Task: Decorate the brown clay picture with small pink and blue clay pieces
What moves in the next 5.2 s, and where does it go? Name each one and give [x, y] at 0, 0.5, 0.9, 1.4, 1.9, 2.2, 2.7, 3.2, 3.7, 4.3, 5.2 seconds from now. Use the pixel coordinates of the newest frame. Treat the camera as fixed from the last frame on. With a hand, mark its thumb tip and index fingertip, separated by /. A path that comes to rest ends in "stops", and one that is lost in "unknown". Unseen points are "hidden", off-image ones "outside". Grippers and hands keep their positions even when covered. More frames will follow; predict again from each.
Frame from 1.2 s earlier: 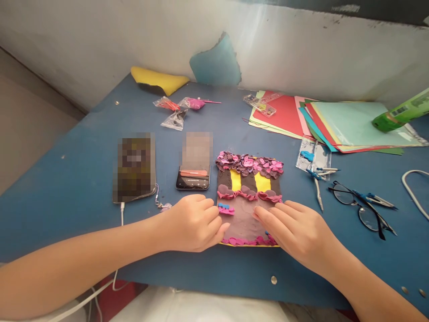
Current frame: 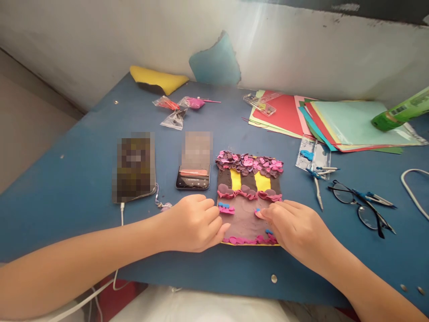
pink clay lump: hidden hidden hidden hidden hidden hidden hidden [214, 242] [215, 241] [211, 231] hidden
small pink clay piece: hidden hidden hidden hidden hidden hidden hidden [248, 249] [247, 249] [258, 206] [261, 207]
left hand: [227, 224]/[206, 232] [227, 225]/[205, 233] [228, 225]/[206, 233] [229, 226]/[207, 231] [229, 230]/[207, 235] [229, 230]/[205, 234] [232, 232]/[217, 236] [241, 246]/[241, 250] [239, 244]/[237, 251] [233, 228]/[232, 232] [232, 229]/[221, 237]
right hand: [267, 213]/[267, 226] [267, 218]/[275, 239] [267, 214]/[279, 239] [260, 231]/[260, 224] [261, 214]/[277, 224] [259, 215]/[264, 214] [256, 225]/[273, 230] [238, 250]/[256, 247] [233, 256]/[254, 248] [264, 209]/[263, 213] [266, 208]/[264, 214]

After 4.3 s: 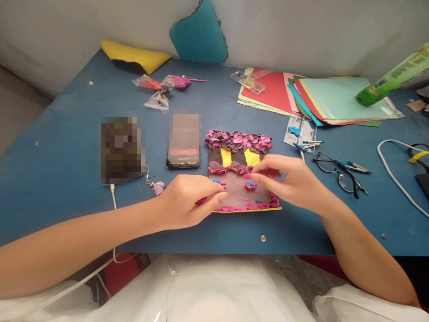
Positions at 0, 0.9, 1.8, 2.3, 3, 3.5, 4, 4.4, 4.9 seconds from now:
pink clay lump: [202, 200] hidden [204, 206] [213, 193] [217, 210] hidden hidden hidden hidden
left hand: [222, 195]/[223, 200] [222, 197]/[213, 207] [220, 198]/[226, 199] [221, 197]/[234, 187] [226, 214]/[245, 192] [219, 201]/[202, 214] stops
right hand: [252, 177]/[252, 182] [255, 180]/[254, 186] [262, 179]/[250, 182] [249, 191]/[243, 194] [233, 211]/[232, 218] [250, 189]/[244, 194] [261, 179]/[267, 195] [242, 171]/[238, 173] [228, 172]/[230, 175]

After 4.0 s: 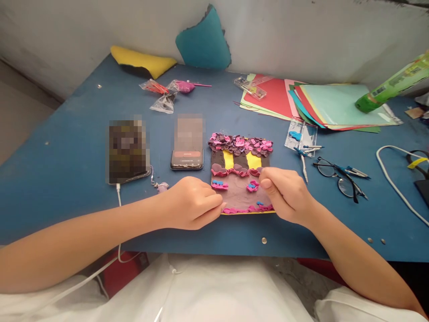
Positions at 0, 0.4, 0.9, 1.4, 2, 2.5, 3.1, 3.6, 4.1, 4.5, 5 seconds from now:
left hand: [223, 204]/[204, 214] [221, 204]/[205, 215] [221, 205]/[205, 215] [221, 206]/[205, 214] [220, 206]/[206, 214] [220, 206]/[206, 214] [220, 207]/[205, 214] [221, 206]/[206, 216] [221, 208]/[241, 191] [217, 205]/[237, 204] [216, 197]/[213, 205]
right hand: [264, 181]/[268, 197] [244, 173]/[240, 176] [231, 174]/[232, 177] [228, 173]/[232, 174] [229, 173]/[230, 178] [234, 175]/[233, 178] [231, 170]/[231, 174] [236, 166]/[234, 169] [237, 210]/[226, 208] [240, 220]/[250, 227] [244, 189]/[251, 201]

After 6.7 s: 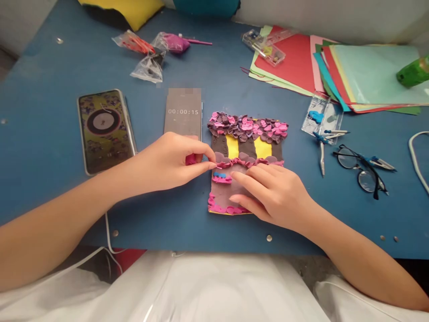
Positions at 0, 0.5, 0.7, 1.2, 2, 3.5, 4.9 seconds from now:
pink clay lump: [193, 159] [197, 162] [198, 160] [203, 153] [205, 155] [221, 197] hidden
left hand: [213, 165]/[214, 166] [217, 166]/[216, 169] [216, 165]/[217, 169] [219, 161]/[218, 165] [220, 160]/[222, 165] [219, 201]/[251, 184] [233, 205]/[238, 213]
right hand: [232, 197]/[235, 179] [227, 196]/[229, 171] [226, 197]/[225, 169] [228, 193]/[228, 170] [224, 194]/[221, 172] [243, 197]/[236, 191] [287, 161]/[281, 165]

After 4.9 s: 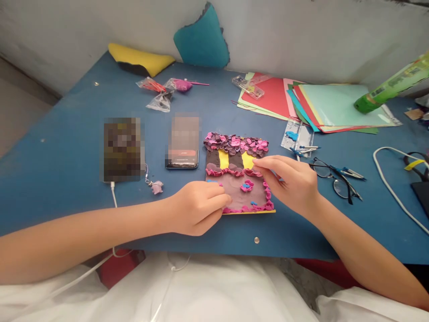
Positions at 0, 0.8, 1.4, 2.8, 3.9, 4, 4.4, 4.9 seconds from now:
pink clay lump: hidden hidden hidden [213, 208] [203, 190] [203, 190] [203, 191] [205, 194]
thin pink clay strip: hidden [251, 193] [238, 187] [239, 205] [235, 193] stops
left hand: [220, 202]/[225, 211] [213, 204]/[229, 210] [214, 201]/[226, 210] [230, 206]/[243, 202] [233, 195]/[229, 198] [232, 194]/[230, 197] [230, 189]/[227, 202] [233, 189]/[222, 211]
right hand: [259, 167]/[255, 169] [241, 201]/[263, 210] [251, 194]/[240, 196] [240, 206]/[256, 221] [246, 194]/[242, 195] [245, 196]/[244, 196] [244, 196]/[241, 198] [244, 200]/[237, 197]

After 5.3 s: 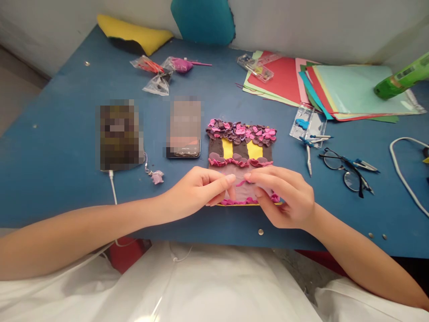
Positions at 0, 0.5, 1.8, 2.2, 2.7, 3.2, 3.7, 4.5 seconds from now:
pink clay lump: [207, 186] [207, 188] [207, 194] [207, 195] [207, 195] [223, 200] [223, 216] hidden
thin pink clay strip: [241, 182] [249, 164] [248, 163] [248, 163] [248, 162] [253, 162] stops
left hand: [238, 177]/[231, 205] [231, 183]/[222, 206] [230, 191]/[218, 210] [230, 192]/[218, 210] [228, 191]/[216, 210] [233, 203]/[256, 184] [229, 222]/[262, 211] [224, 199]/[213, 206]
right hand: [259, 188]/[246, 185] [269, 170]/[252, 169] [258, 164]/[248, 161] [254, 165]/[243, 155] [254, 164]/[248, 162] [240, 199]/[236, 198] [241, 225]/[235, 230] [253, 187]/[260, 200]

